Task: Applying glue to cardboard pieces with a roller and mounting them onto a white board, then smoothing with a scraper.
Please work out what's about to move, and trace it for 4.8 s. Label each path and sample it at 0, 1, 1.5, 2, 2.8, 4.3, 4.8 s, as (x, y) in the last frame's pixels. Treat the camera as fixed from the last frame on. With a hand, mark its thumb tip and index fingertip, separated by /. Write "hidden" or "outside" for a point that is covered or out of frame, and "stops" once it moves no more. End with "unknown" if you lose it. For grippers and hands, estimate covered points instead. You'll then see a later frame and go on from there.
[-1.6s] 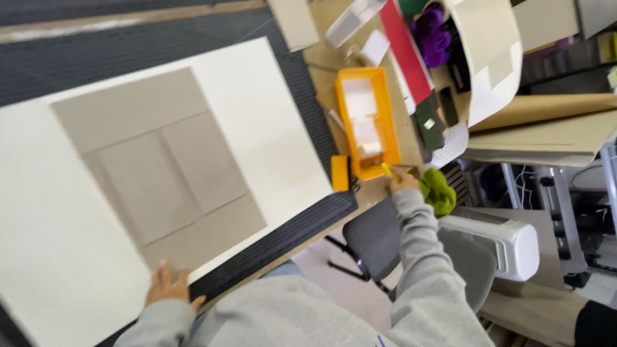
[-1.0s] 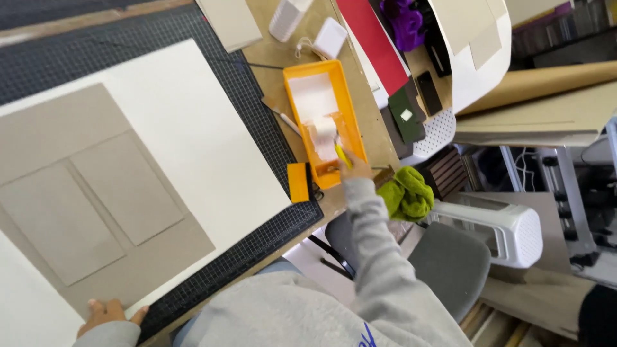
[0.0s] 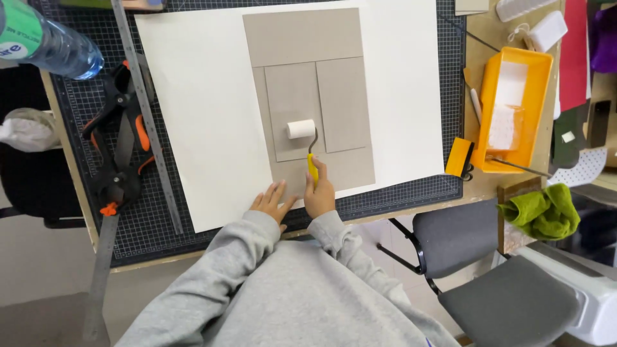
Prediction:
small paint roller with yellow handle: (309, 147) (314, 157) (311, 160) (308, 114) (293, 168) (297, 157) (297, 172)
left hand: (285, 224)/(293, 194) (285, 225)/(291, 196) (286, 227)/(292, 196) (286, 228)/(292, 197) (287, 229)/(295, 196) (276, 235)/(289, 196) (275, 233)/(287, 195)
right hand: (309, 173)/(312, 158) (317, 187)/(321, 174) (311, 182)/(316, 171) (308, 138)/(313, 125) (294, 194)/(301, 183) (298, 190)/(305, 177) (297, 197)/(304, 185)

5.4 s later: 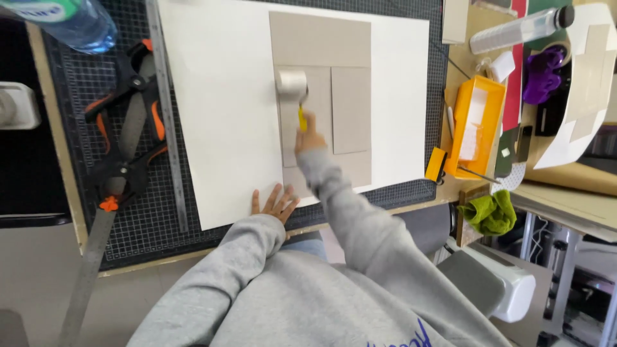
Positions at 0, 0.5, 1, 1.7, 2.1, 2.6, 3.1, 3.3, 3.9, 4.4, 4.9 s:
small paint roller with yellow handle: (300, 100) (296, 123) (297, 95) (481, 168) (473, 172) stops
small grey cardboard rectangle: (351, 110) (351, 110) (351, 110) (351, 110) (351, 110) (349, 111) (389, 131) (411, 129) (393, 102) stops
left hand: (287, 235)/(297, 199) (284, 233)/(294, 200) (287, 234)/(296, 200) (300, 193)/(294, 173) (369, 136)/(342, 115) (362, 124)/(330, 110) (362, 139)/(339, 134) (366, 136)/(349, 129) (354, 93)/(363, 73) (366, 89)/(368, 74) (372, 89)/(372, 74)
right hand: (299, 134)/(304, 123) (296, 157)/(300, 144) (295, 127)/(300, 115) (471, 179)/(475, 182) (413, 135)/(414, 127) (362, 115)/(357, 116) (403, 125)/(384, 120) (424, 127)/(402, 117) (374, 114)/(389, 98) (372, 113)/(385, 97) (372, 112)/(383, 96)

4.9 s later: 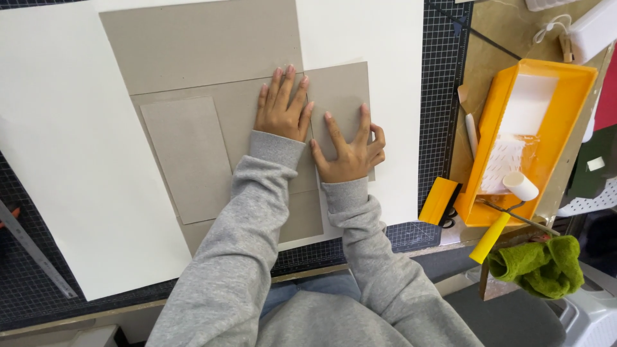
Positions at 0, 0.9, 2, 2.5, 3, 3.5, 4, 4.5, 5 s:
small grey cardboard rectangle: (339, 121) (337, 122) (333, 135) (329, 135) (338, 122) (337, 122) (334, 124) (332, 123) (342, 124)
left hand: (312, 103)/(308, 79) (308, 102)/(308, 86) (309, 103)/(307, 89) (308, 103)/(306, 89) (310, 103)/(308, 89) (318, 106)/(313, 87) (365, 128)/(367, 89) (366, 120)/(362, 73) (241, 159)/(204, 131)
right hand: (316, 138)/(328, 115) (312, 139)/(325, 117) (312, 77)/(311, 75) (311, 80)/(310, 73) (321, 163)/(319, 140) (324, 160)/(317, 141) (314, 165)/(340, 126) (310, 193)/(318, 165) (306, 191)/(315, 160)

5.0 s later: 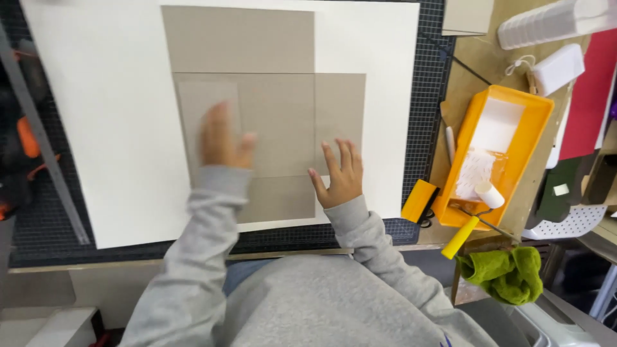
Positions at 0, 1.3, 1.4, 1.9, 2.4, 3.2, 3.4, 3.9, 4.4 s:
small grey cardboard rectangle: (204, 111) (111, 159) (103, 144) (113, 117) (115, 113) (110, 109) (115, 109) (119, 111) (119, 111)
left hand: (254, 140)/(228, 111) (152, 182)/(158, 145) (163, 174)/(120, 134) (188, 146)/(120, 127) (188, 141)/(124, 127) (181, 135)/(124, 124) (183, 141)/(116, 126) (188, 155)/(114, 130) (190, 160)/(115, 130)
right hand: (305, 175)/(316, 149) (215, 188)/(212, 174) (218, 179)/(217, 166) (187, 116)/(178, 94) (172, 113)/(164, 84) (170, 110)/(162, 83) (170, 108)/(164, 82) (156, 104)/(166, 68) (145, 103)/(161, 73)

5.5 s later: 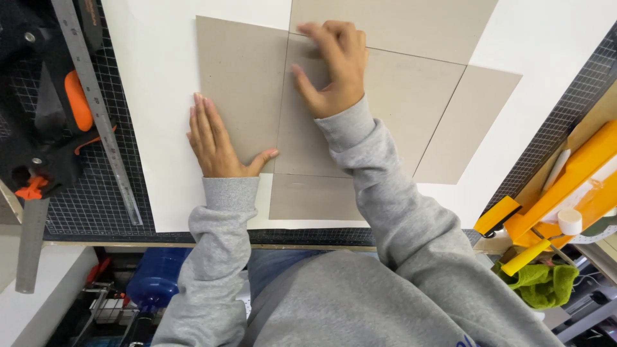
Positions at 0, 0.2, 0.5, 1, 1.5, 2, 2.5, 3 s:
small grey cardboard rectangle: (240, 96) (240, 98) (239, 97) (237, 99) (235, 89) (234, 84) stops
large white sheet with glued cardboard panels: (342, 106) (342, 106) (342, 106) (342, 106) (342, 106) (342, 106) (342, 106) (344, 120)
left hand: (283, 151)/(205, 104) (283, 151)/(206, 104) (281, 149)/(208, 103) (282, 152)/(207, 104) (279, 152)/(258, 87) (271, 171)/(268, 87) (260, 170)/(276, 73) (297, 15)/outside
right hand: (296, 66)/(303, 30) (274, 65)/(287, 32) (269, 64)/(286, 35) (271, 65)/(288, 35) (293, 124)/(301, 80) (302, 195)/(314, 138) (299, 204)/(317, 144) (387, 212)/(384, 228)

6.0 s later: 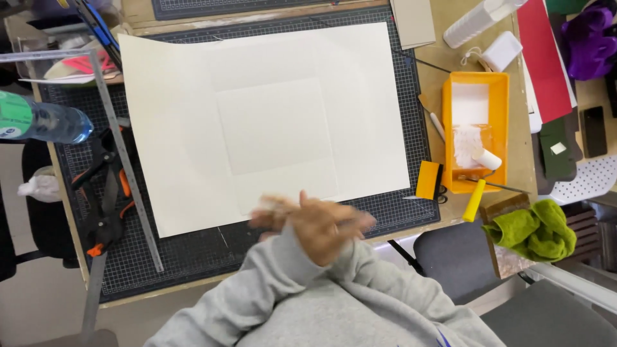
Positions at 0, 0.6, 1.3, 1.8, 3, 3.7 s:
orange scraper with black edge: (429, 180) (429, 180) (429, 180) (428, 158) (341, 122) (347, 140)
black-handled scissors: (442, 195) (431, 198) (425, 185) stops
left hand: (341, 241)/(355, 215) (271, 128)/(239, 100) (310, 262)/(323, 259) (298, 232)/(312, 227) (339, 188)/(316, 148) (333, 158)/(324, 137)
right hand: (311, 197)/(308, 210) (416, 193)/(436, 208) (403, 193)/(412, 187) (412, 161)/(437, 166) (337, 139)/(340, 117) (340, 150)/(348, 127)

